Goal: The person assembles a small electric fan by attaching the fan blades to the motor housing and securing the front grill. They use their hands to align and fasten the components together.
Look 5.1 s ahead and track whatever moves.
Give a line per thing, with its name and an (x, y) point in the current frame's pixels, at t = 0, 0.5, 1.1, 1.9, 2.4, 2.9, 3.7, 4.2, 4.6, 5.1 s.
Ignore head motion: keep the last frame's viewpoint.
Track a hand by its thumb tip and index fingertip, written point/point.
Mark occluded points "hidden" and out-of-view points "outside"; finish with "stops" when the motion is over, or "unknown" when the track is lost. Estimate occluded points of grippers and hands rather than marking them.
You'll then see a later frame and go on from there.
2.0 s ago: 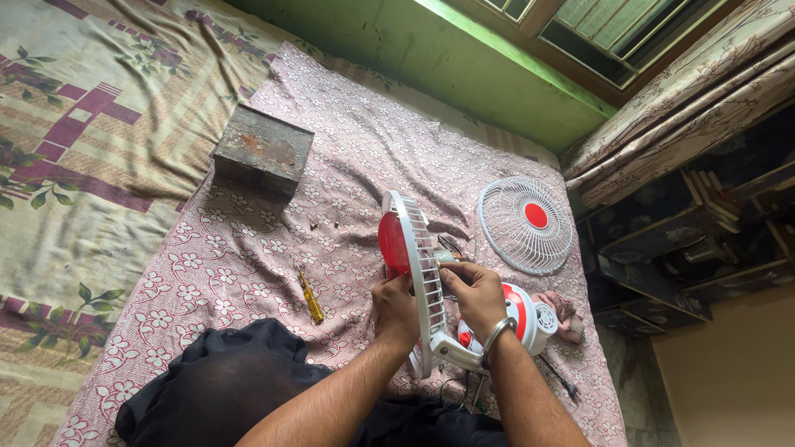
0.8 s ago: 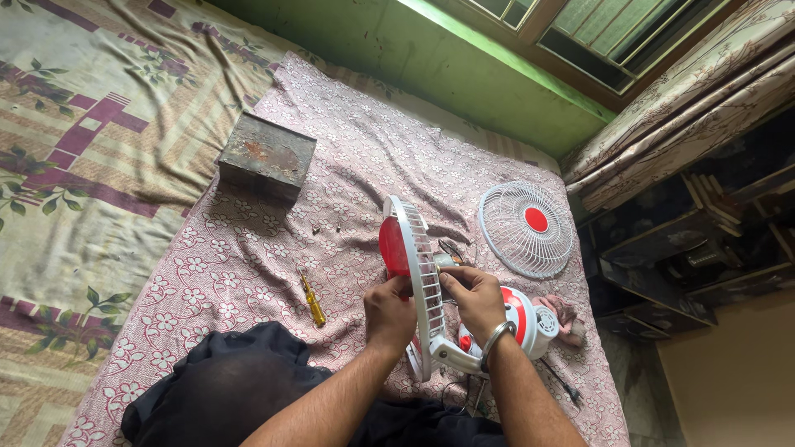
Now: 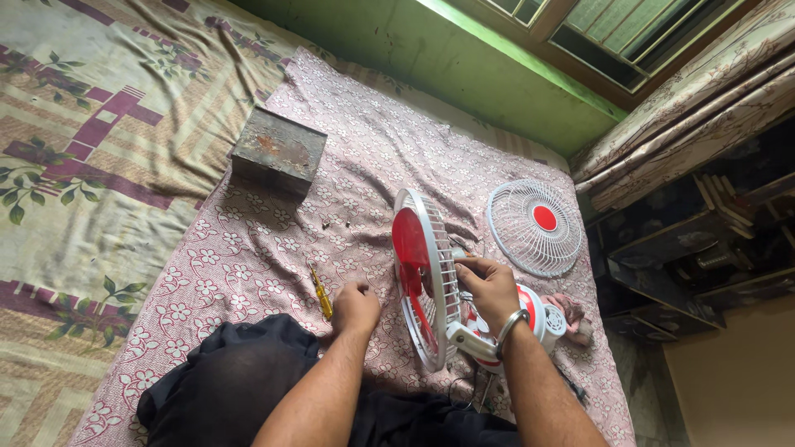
left hand: (368, 295)/(365, 288) (388, 276)/(394, 270) (384, 250)/(379, 248) (440, 267)/(441, 263) (439, 258)/(436, 259) (437, 260)/(438, 256) (437, 261)/(442, 256) (437, 263)/(437, 261) (438, 265)/(435, 266) (434, 263)/(432, 271)

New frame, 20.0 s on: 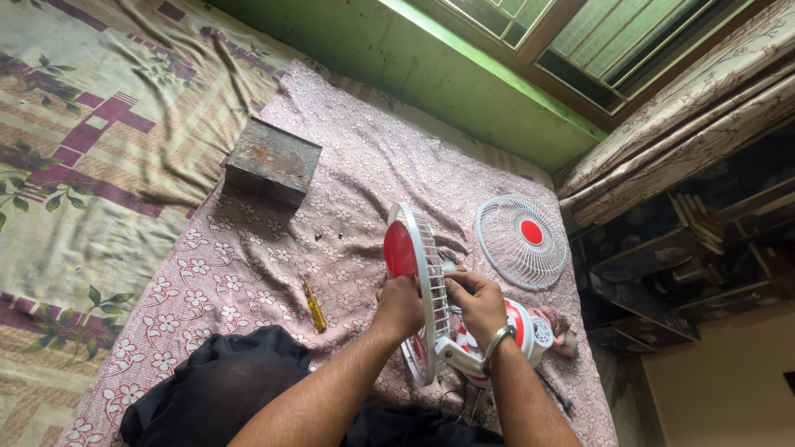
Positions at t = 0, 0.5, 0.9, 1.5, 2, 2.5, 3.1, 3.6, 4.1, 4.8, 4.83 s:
left hand: (434, 294)/(430, 294) (428, 294)/(428, 298) (428, 299)/(428, 304) (429, 287)/(427, 287) (421, 280)/(422, 283) (426, 282)/(423, 277) (425, 281)/(425, 283) (427, 285)/(424, 282) (425, 287)/(422, 288) (422, 286)/(421, 283) (422, 285)/(420, 281)

